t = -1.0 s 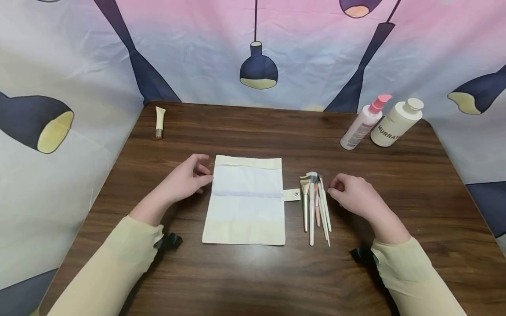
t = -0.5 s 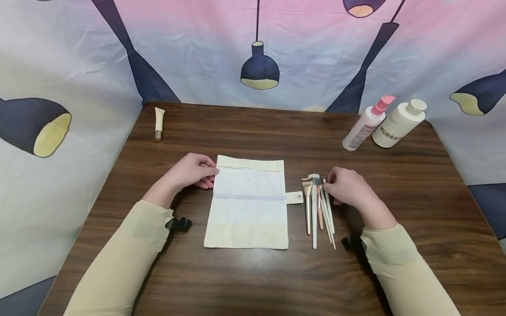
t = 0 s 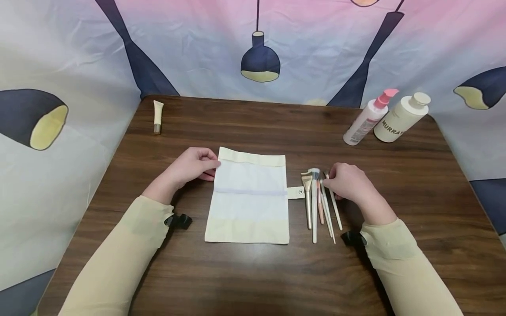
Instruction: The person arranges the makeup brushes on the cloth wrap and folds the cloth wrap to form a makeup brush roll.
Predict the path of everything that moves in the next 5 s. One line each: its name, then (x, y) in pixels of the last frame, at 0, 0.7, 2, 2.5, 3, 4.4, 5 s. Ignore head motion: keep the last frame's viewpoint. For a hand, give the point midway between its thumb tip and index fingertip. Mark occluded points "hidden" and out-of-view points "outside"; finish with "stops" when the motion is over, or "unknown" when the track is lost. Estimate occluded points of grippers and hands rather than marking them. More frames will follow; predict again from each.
thin cream brush with dark tip: (334, 203) (302, 172) (279, 186) (280, 183) (279, 196) stops
right hand: (323, 181) (300, 150) (274, 174) (274, 168) (276, 183) (310, 172) (322, 190)

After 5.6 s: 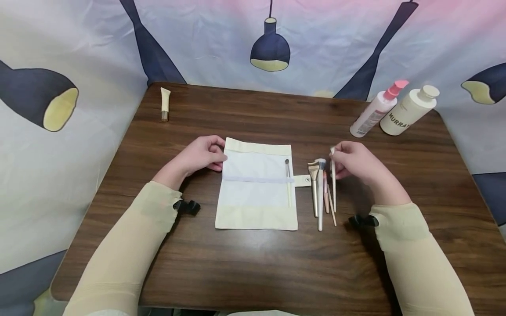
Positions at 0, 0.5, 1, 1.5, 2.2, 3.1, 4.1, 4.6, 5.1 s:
thin white brush: (334, 179) (298, 159) (287, 146) (281, 158) (279, 179) stops
thin beige brush with dark ferrule: (330, 199) (330, 199) (330, 199) (330, 199) (330, 199) (330, 199) (338, 192) (338, 181) (322, 167)
right hand: (325, 156) (295, 138) (284, 131) (276, 145) (274, 160) (324, 177) (329, 180) (331, 165) (320, 152)

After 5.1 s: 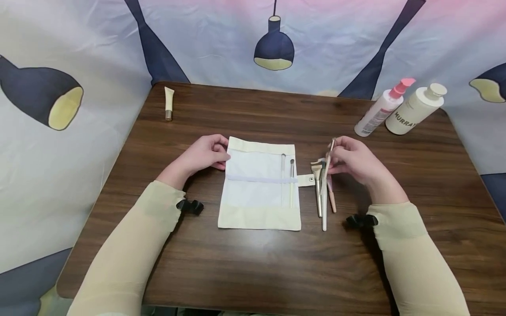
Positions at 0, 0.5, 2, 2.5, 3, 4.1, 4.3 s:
thin beige brush with dark ferrule: (327, 167) (289, 153) (277, 179) stops
right hand: (324, 152) (287, 137) (273, 166) (300, 153) (325, 168) (327, 182) (325, 177)

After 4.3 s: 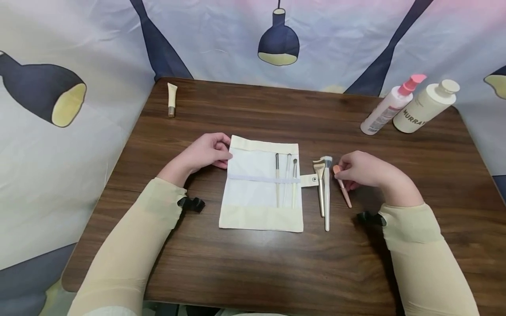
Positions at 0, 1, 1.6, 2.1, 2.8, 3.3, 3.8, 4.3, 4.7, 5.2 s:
short pink brush: (343, 187) (276, 154) (268, 166) (268, 176) stops
gold wide-headed brush: (320, 188) (320, 188) (320, 188) (320, 188) (320, 188) (320, 188) (320, 188) (320, 188) (328, 183) (330, 178)
large white brush with gray bristles: (327, 193) (327, 193) (327, 193) (327, 193) (327, 193) (327, 193) (327, 193) (327, 193) (335, 187) (336, 186)
right hand: (329, 176) (272, 142) (263, 156) (266, 166) (300, 155) (323, 173) (323, 175) (320, 181) (323, 173) (325, 169)

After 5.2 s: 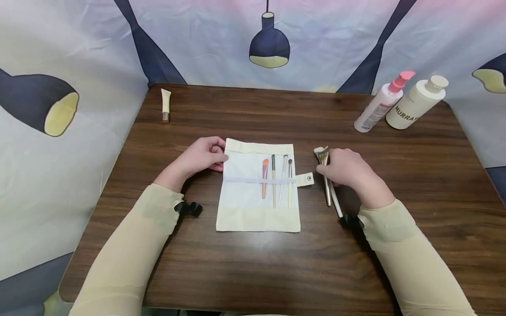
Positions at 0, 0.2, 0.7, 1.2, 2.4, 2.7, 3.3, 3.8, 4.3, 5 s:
gold wide-headed brush: (326, 177) (325, 175) (322, 166) (301, 151) (253, 160) (252, 169) (249, 180) stops
right hand: (320, 169) (320, 166) (314, 157) (294, 140) (250, 141) (249, 148) (246, 161) (272, 144) (310, 158) (310, 166)

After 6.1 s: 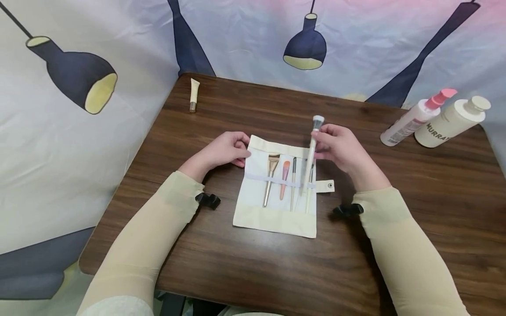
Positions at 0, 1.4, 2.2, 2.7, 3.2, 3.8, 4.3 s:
cream cloth brush wrap: (278, 185) (279, 187) (279, 186) (279, 186) (279, 187) (292, 189) (297, 178)
large white brush with gray bristles: (311, 155) (257, 158) (250, 175) (257, 178) stops
left hand: (246, 152) (246, 152) (246, 151) (246, 146) (249, 143) (244, 153) (240, 176)
right hand: (307, 135) (257, 140) (251, 146) (270, 144) (320, 182) (319, 167) (304, 142)

